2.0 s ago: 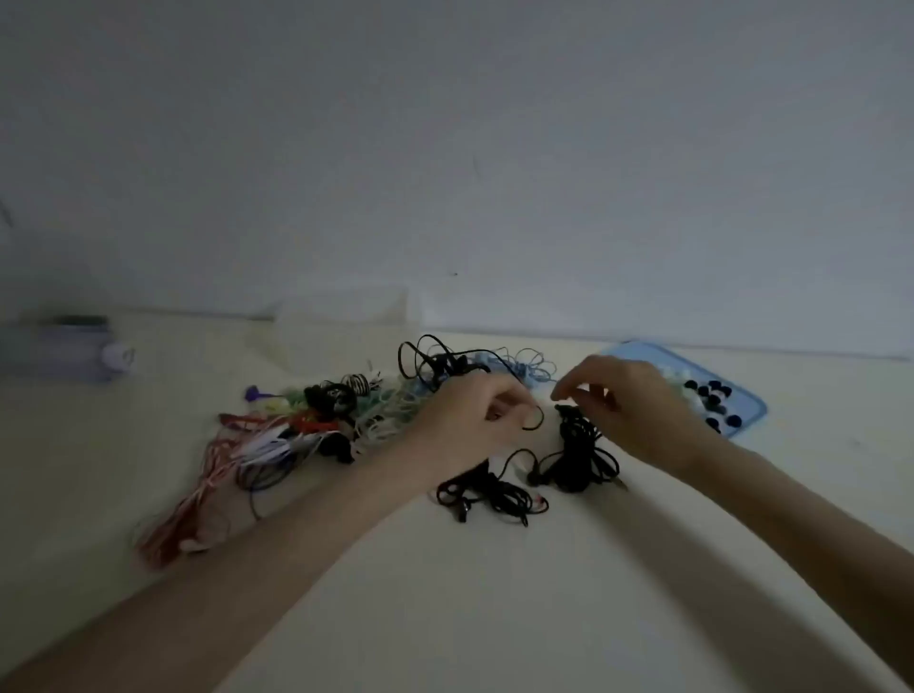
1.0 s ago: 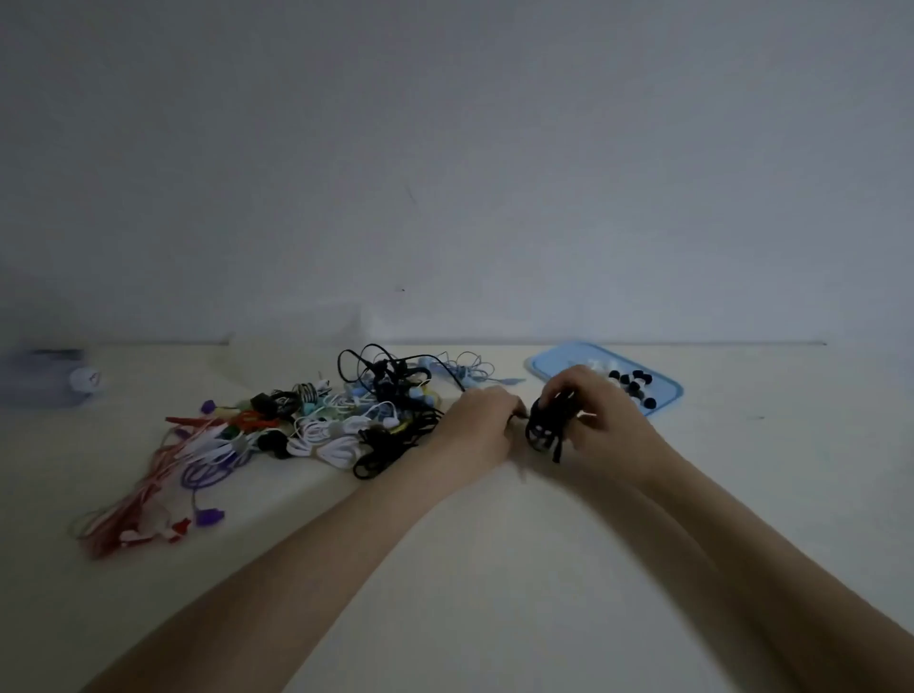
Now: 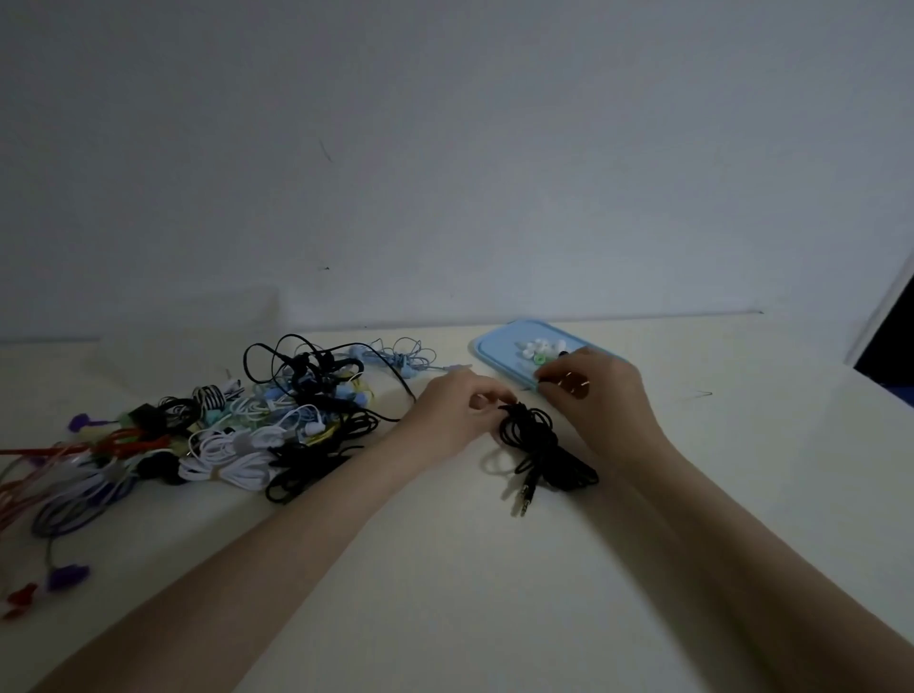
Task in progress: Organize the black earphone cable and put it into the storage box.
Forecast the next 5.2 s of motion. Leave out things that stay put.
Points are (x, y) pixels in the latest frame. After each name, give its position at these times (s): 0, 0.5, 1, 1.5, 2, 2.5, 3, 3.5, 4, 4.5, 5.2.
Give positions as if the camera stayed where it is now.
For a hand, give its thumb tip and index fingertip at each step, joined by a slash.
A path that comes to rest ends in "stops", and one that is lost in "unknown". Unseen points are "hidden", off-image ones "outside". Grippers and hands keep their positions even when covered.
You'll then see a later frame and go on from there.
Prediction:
large black earphone bundle: (543, 451) (498, 436) (497, 439) (494, 438) (493, 438) (491, 442) (494, 446) (496, 446) (496, 445) (497, 445) (488, 439)
black ear tip: hidden hidden (486, 352) (482, 360) (484, 368) (485, 363) (487, 390) hidden hidden hidden hidden
left hand: (509, 404)/(519, 396) (464, 378)/(472, 359) (466, 366)/(471, 351) (475, 369)/(477, 353) (473, 375)/(480, 359) (470, 372)/(477, 356) (478, 381)/(481, 372) (477, 388)/(467, 370) (483, 386)/(479, 373) (482, 395)/(491, 370) (480, 395)/(475, 386)
right hand: (541, 383)/(536, 371) (489, 369)/(481, 365) (493, 359)/(484, 347) (489, 366)/(478, 349) (494, 374)/(479, 363) (496, 367)/(479, 362) (546, 345)/(537, 348) (572, 388)/(576, 380) (485, 368)/(481, 363) (482, 377)/(473, 372) (478, 377)/(469, 370)

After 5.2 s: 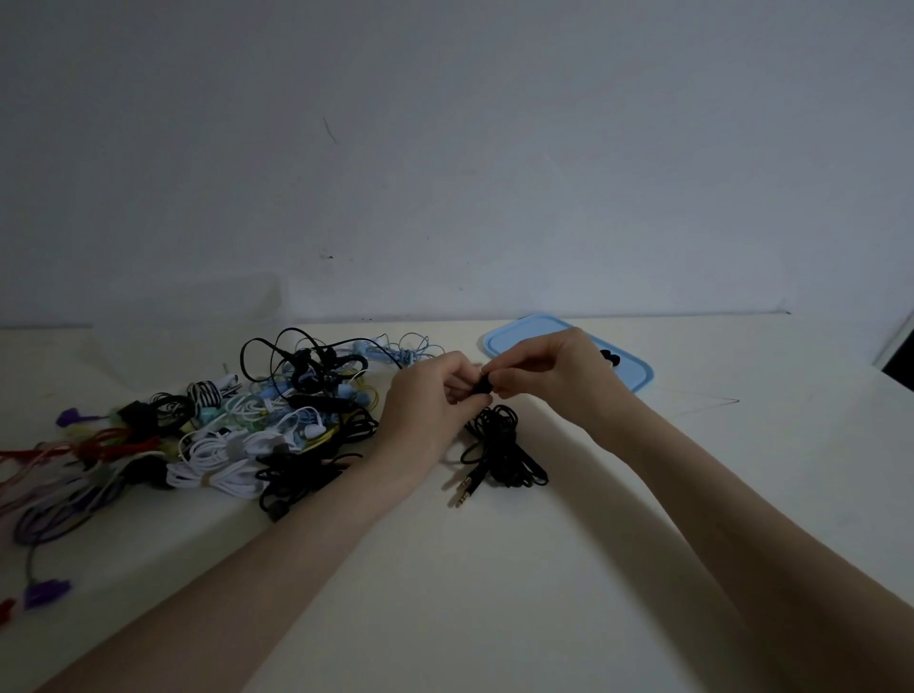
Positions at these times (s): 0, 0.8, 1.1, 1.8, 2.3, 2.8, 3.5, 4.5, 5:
large black earphone bundle: (500, 446) (492, 449) (491, 445) (495, 440) (495, 440) (491, 438) (369, 305) (246, 331) (246, 331)
left hand: (492, 398)/(487, 390) (495, 394)/(493, 380) (495, 383)/(489, 375) (463, 388)/(468, 372) (472, 373)/(476, 358) (455, 360)/(469, 348) (349, 233)/(346, 224) (322, 387)/(334, 342) (315, 481)/(339, 446)
right hand: (490, 380)/(481, 373) (508, 378)/(499, 373) (492, 362)/(487, 361) (501, 364)/(488, 352) (496, 357)/(484, 337) (478, 380)/(467, 376) (345, 243)/(352, 255) (332, 419)/(342, 398) (339, 494)/(357, 461)

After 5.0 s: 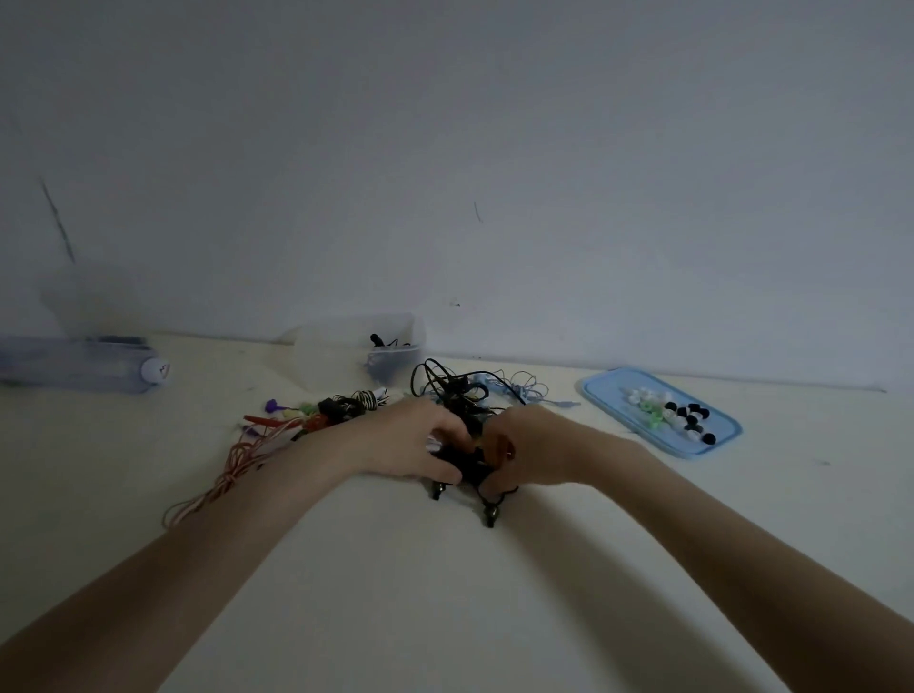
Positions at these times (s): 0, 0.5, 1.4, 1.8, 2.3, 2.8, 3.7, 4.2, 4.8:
small black earphone bundle: (470, 473) (548, 379) (609, 440) (609, 439) (594, 432) (593, 435) (595, 440) (589, 440) (584, 445)
left hand: (463, 472)/(478, 450) (539, 372)/(541, 366) (635, 411)/(627, 414) (617, 405)/(619, 405) (597, 400)/(606, 388) (611, 408)/(608, 399) (599, 400)/(619, 396) (592, 404)/(603, 396) (596, 412)/(604, 403)
right hand: (478, 486)/(488, 464) (556, 349)/(555, 356) (713, 417)/(714, 413) (697, 397)/(683, 394) (612, 400)/(603, 391) (616, 398)/(607, 392) (615, 399)/(610, 399) (615, 399)/(603, 394) (613, 409)/(601, 403)

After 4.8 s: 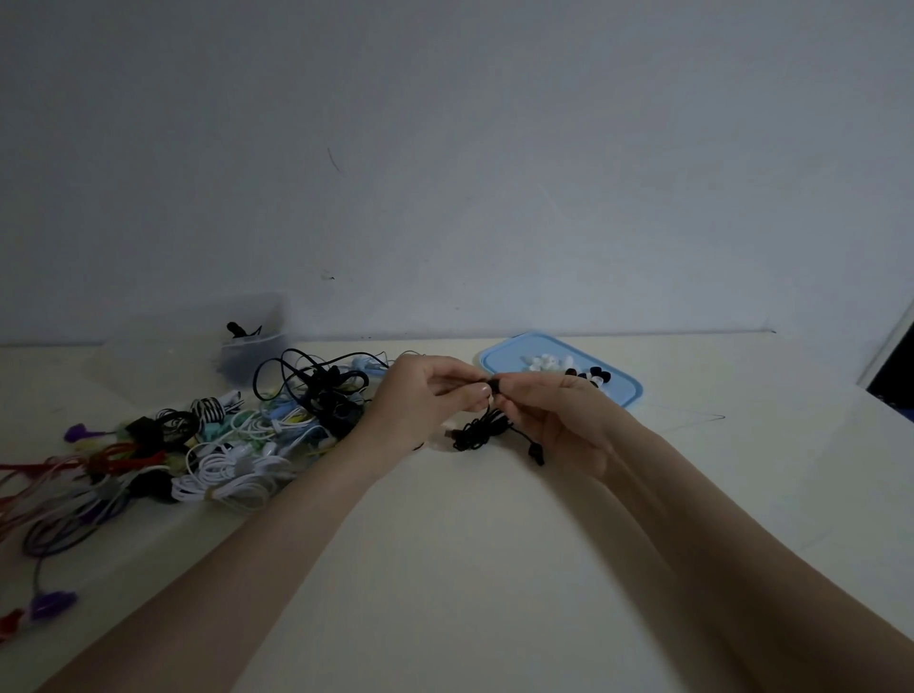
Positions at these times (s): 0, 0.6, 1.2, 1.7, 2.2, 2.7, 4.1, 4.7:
small black earphone bundle: (483, 427) (478, 429) (473, 426) (469, 428) (467, 428) (462, 431) (449, 420) (451, 421)
black ear tip: (494, 384) (494, 388) (487, 383) (485, 390) (474, 384) hidden hidden hidden
left hand: (482, 393)/(489, 383) (484, 399)/(498, 377) (492, 392)/(495, 381) (489, 398)/(493, 381) (484, 389)/(480, 381) (480, 394)/(473, 385) (458, 378)/(468, 370) (463, 382)/(470, 371)
right hand: (500, 388)/(487, 382) (499, 392)/(485, 391) (573, 347)/(562, 352) (578, 354)/(568, 348) (529, 386)/(524, 392) (506, 406)/(491, 400) (479, 386)/(476, 380) (486, 380)/(475, 373)

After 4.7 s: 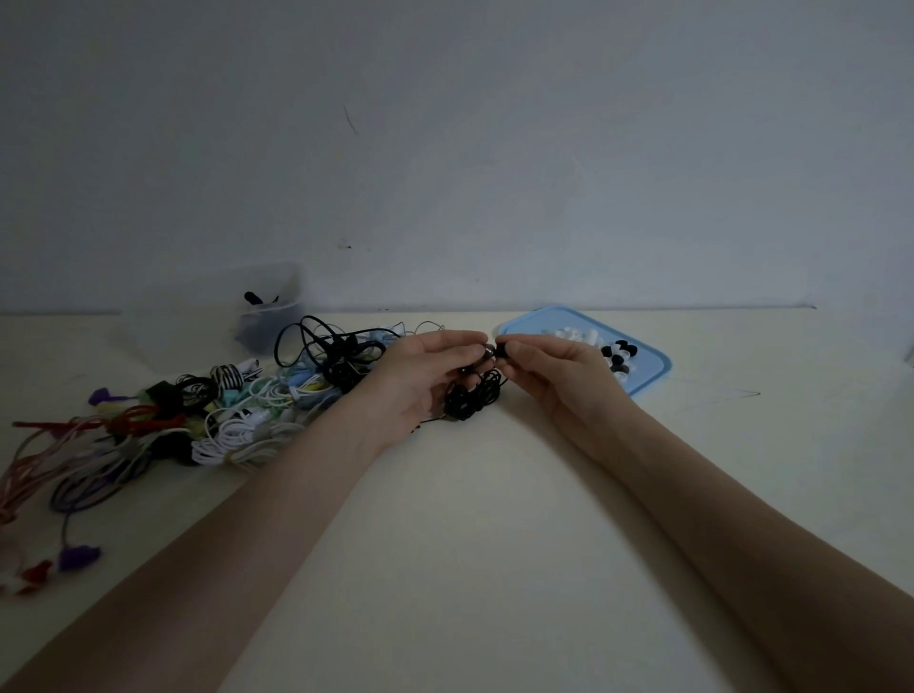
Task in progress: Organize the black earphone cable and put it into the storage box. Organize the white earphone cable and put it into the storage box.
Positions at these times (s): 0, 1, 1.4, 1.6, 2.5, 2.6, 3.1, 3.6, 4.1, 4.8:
small black earphone bundle: (471, 391) (470, 387) (473, 387) (473, 386) (475, 386) (478, 387) (483, 398) (488, 349) (271, 259) (276, 302)
left hand: (484, 352)/(492, 340) (488, 361)/(492, 344) (489, 356)/(498, 339) (488, 356)/(498, 337) (486, 350)/(498, 337) (487, 349)/(499, 337) (491, 359)/(509, 338) (469, 291)/(492, 290) (220, 230)/(228, 235) (287, 394)/(300, 390)
right hand: (508, 349)/(497, 342) (505, 349)/(499, 347) (505, 350)/(493, 345) (505, 348)/(491, 344) (502, 346)/(491, 341) (505, 343)/(493, 341) (506, 346)/(501, 348) (480, 386)/(473, 322) (272, 274)/(298, 255) (329, 368)/(328, 371)

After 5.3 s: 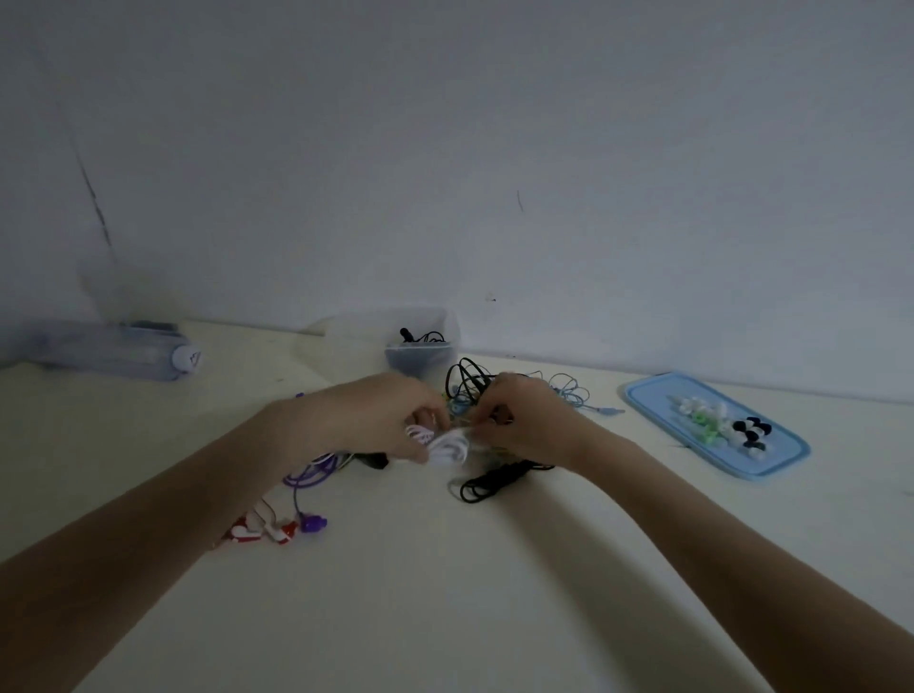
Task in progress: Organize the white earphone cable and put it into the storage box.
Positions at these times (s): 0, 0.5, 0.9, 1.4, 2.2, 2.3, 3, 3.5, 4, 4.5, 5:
white earphone bundle: (440, 440) (543, 351) (623, 391) (633, 444) (681, 449) (664, 446) (665, 442) (667, 447) (656, 443) (647, 437) (666, 450)
left hand: (438, 461)/(454, 431) (550, 343)/(548, 337) (609, 384)/(611, 382) (625, 422)/(628, 408) (684, 432)/(681, 428) (671, 425)/(668, 422) (673, 423)/(669, 415) (674, 438)/(672, 425) (663, 424)/(665, 412) (660, 420)/(659, 406) (680, 458)/(687, 455)
right hand: (468, 427)/(472, 428) (557, 325)/(546, 338) (658, 420)/(659, 419) (694, 412)/(685, 414) (711, 421)/(710, 415) (693, 413)/(695, 406) (678, 419)/(670, 412) (681, 430)/(672, 425) (728, 379)/(714, 381) (679, 402)/(670, 404) (687, 424)/(688, 421)

